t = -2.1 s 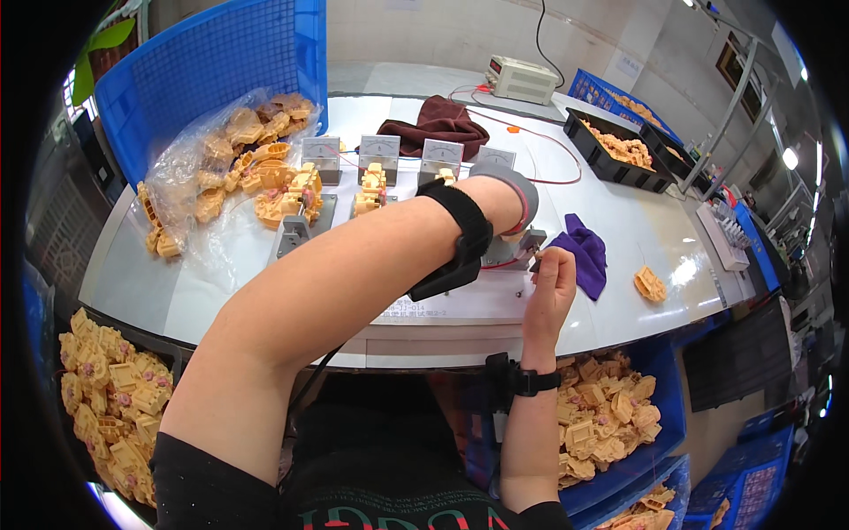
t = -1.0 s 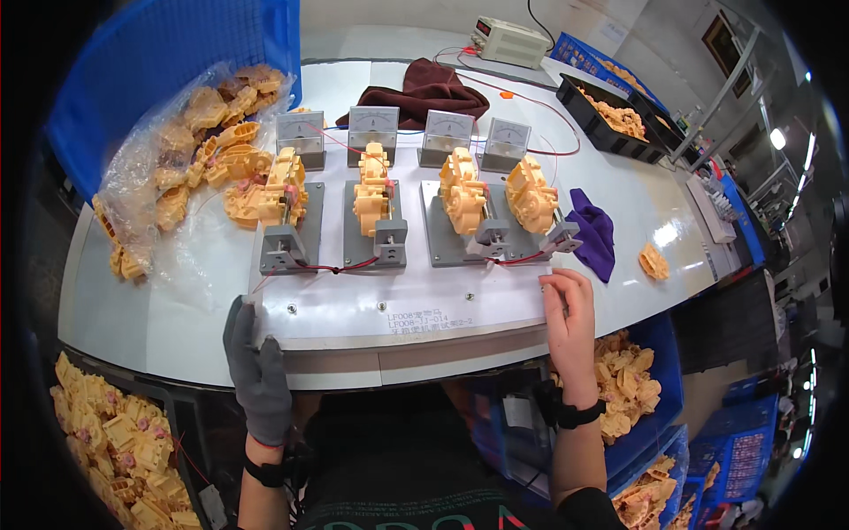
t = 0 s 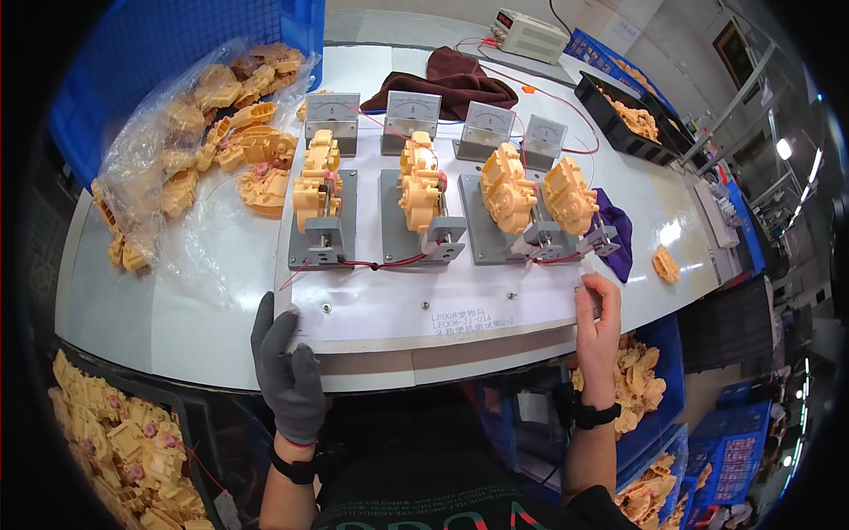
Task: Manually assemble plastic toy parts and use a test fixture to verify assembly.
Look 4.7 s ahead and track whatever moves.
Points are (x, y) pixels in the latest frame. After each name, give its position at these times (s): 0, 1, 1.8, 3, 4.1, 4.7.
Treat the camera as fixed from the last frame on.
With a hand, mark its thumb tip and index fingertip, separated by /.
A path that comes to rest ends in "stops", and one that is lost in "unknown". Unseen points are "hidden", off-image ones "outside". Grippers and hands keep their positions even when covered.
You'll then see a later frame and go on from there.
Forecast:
left hand: (298, 348)/(288, 312) (293, 346)/(281, 311) (297, 347)/(286, 311) (323, 351)/(301, 318) (323, 346)/(301, 316) (334, 311)/(323, 300)
right hand: (583, 293)/(586, 283) (512, 299)/(515, 289) (515, 293)/(518, 288) (443, 308)/(445, 301) (448, 300)/(450, 296) (441, 305)/(443, 299)

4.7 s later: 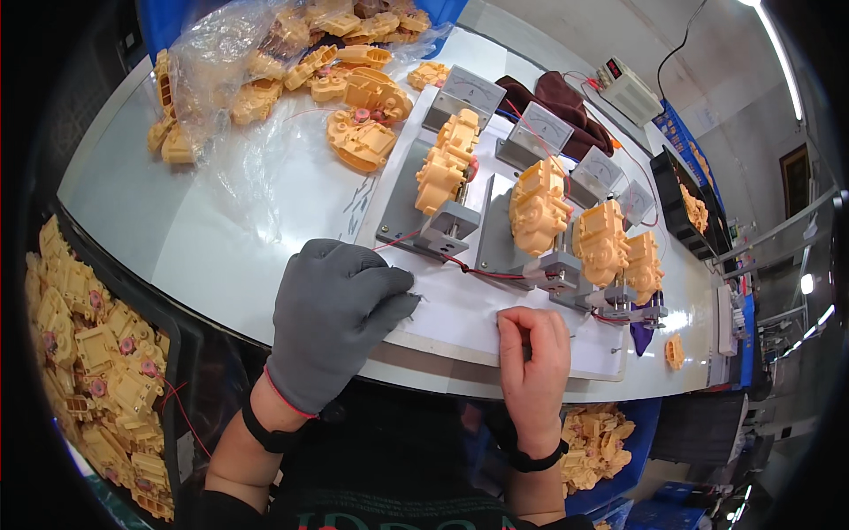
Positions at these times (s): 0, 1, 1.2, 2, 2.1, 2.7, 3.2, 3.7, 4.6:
left hand: (406, 297)/(400, 282) (400, 292)/(399, 281) (405, 289)/(398, 279) (390, 271)/(387, 262) (390, 268)/(386, 260) (366, 257)/(363, 245) (368, 261)/(365, 248) (366, 280)/(367, 265) (396, 312)/(408, 297)
right hand: (503, 324)/(508, 319) (499, 323)/(506, 315) (499, 322)/(506, 314) (494, 307)/(499, 307) (493, 305)/(497, 307) (486, 303)/(494, 303) (486, 308)/(493, 305) (484, 316)/(493, 310) (558, 347)/(569, 328)

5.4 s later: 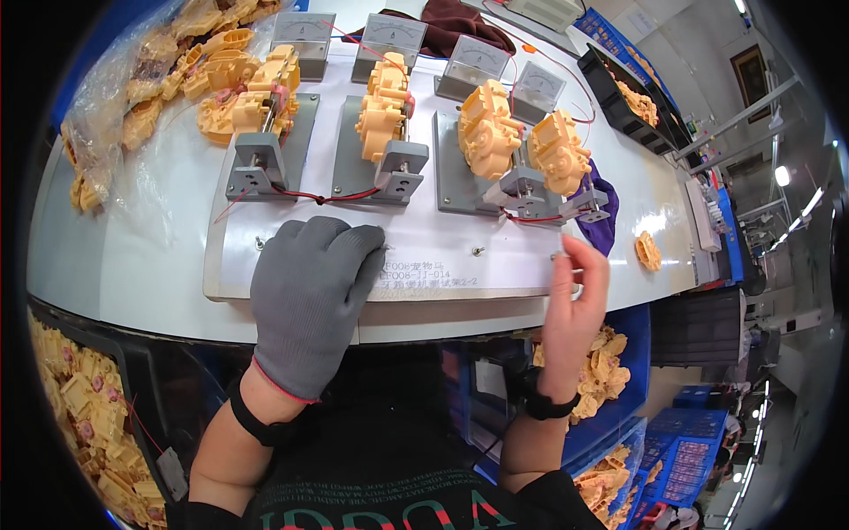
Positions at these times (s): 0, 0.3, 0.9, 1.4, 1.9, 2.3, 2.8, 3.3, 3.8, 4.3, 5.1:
yellow plastic toy gearbox: (269, 95) (269, 95) (269, 95) (269, 95) (269, 95) (269, 95) (269, 95) (269, 95) (269, 95) (254, 80) (232, 57)
left hand: (374, 253)/(372, 239) (373, 253)/(372, 242) (272, 291)/(259, 259) (243, 277)/(238, 246) (257, 275)/(251, 245) (273, 264)/(267, 243) (268, 266)/(264, 246) (262, 260)/(258, 240) (210, 164)/(207, 139) (331, 86)/(318, 70) (300, 7)/(299, 6)
right hand: (549, 261)/(555, 245) (563, 257)/(563, 251) (503, 289)/(505, 276) (269, 291)/(269, 265) (282, 286)/(277, 265) (297, 283)/(288, 262) (293, 278)/(287, 259) (290, 276)/(286, 250) (250, 222)/(268, 152) (270, 215)/(272, 164) (246, 208)/(250, 164)

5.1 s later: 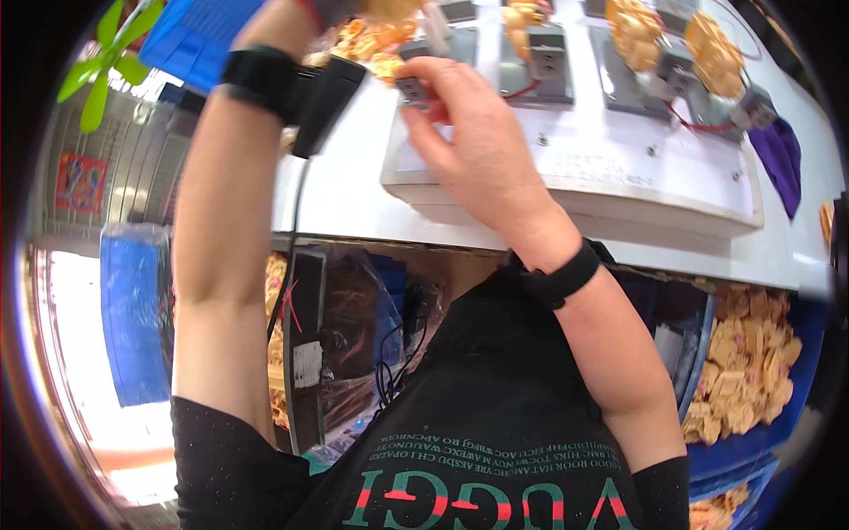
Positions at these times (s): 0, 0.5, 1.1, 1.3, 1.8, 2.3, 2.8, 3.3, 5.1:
yellow plastic toy gearbox: (391, 11) (224, 327) (232, 321) hidden hidden hidden hidden hidden hidden
left hand: outside (219, 328)/(215, 295) (237, 325)/(220, 305) (243, 297)/(219, 271) (454, 176)/(444, 143) (459, 190)/(448, 153) (456, 190)/(444, 158) unknown
right hand: (426, 108)/(425, 74) (445, 114)/(441, 62) (449, 111)/(450, 56) (449, 126)/(455, 62) (563, 157)/(568, 145) (570, 160)/(573, 154) (561, 158)/(566, 150) stops

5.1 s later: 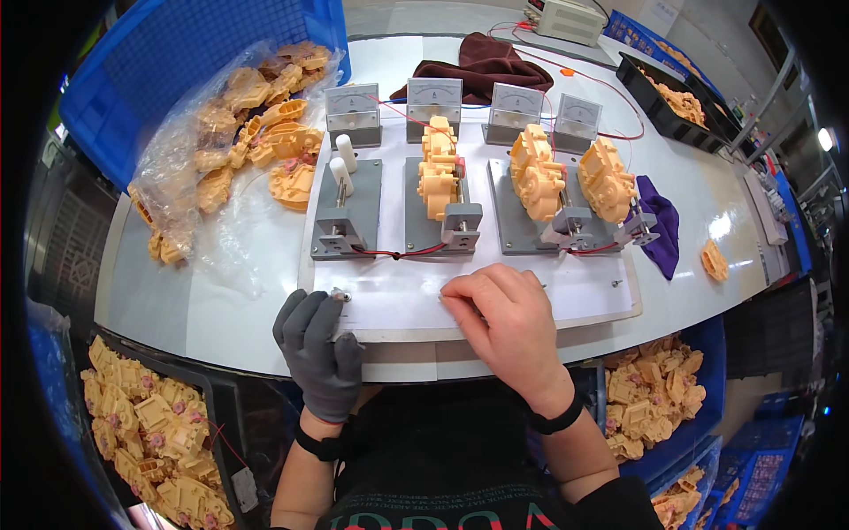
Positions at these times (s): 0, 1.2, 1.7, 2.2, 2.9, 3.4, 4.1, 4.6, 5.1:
yellow plastic toy gearbox: (439, 167) (439, 175) (437, 116) (643, 310) (688, 283) stops
left hand: (350, 331)/(335, 297) (394, 176)/(450, 135) (404, 134)/(446, 116) (524, 404)/(534, 337) (389, 341)/(380, 309) stops
right hand: (454, 300)/(457, 295) (437, 275)/(471, 216) (434, 284)/(460, 227) (637, 324)/(653, 294) (640, 282)/(638, 274) (543, 292)/(547, 285) unknown

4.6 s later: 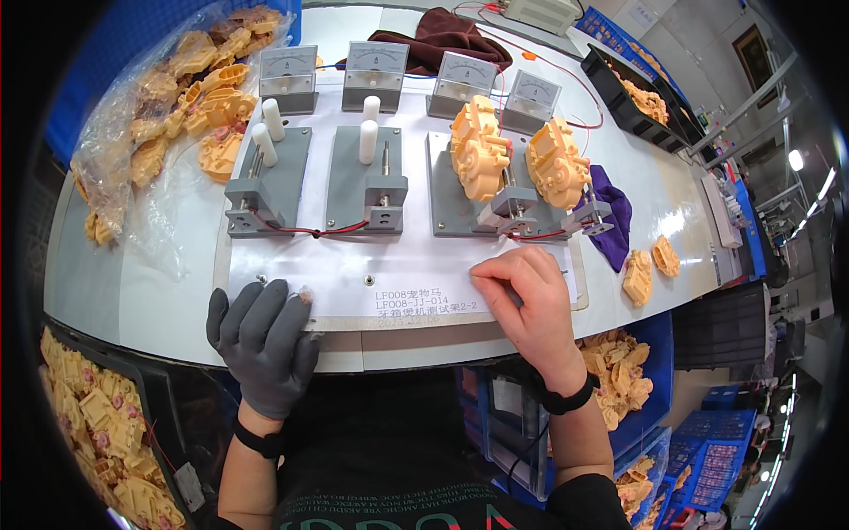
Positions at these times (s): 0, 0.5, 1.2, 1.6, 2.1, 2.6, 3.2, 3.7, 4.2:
yellow plastic toy gearbox: (480, 148) (480, 148) (480, 148) (152, 247) hidden hidden hidden hidden hidden
right hand: (480, 281)/(485, 274) (479, 278)/(481, 272) (491, 238)/(514, 202) (532, 233)/(539, 210) (522, 221)/(528, 191) (498, 240)/(514, 196) (560, 265)/(560, 261) (561, 270)/(562, 263) (563, 272)/(564, 264)

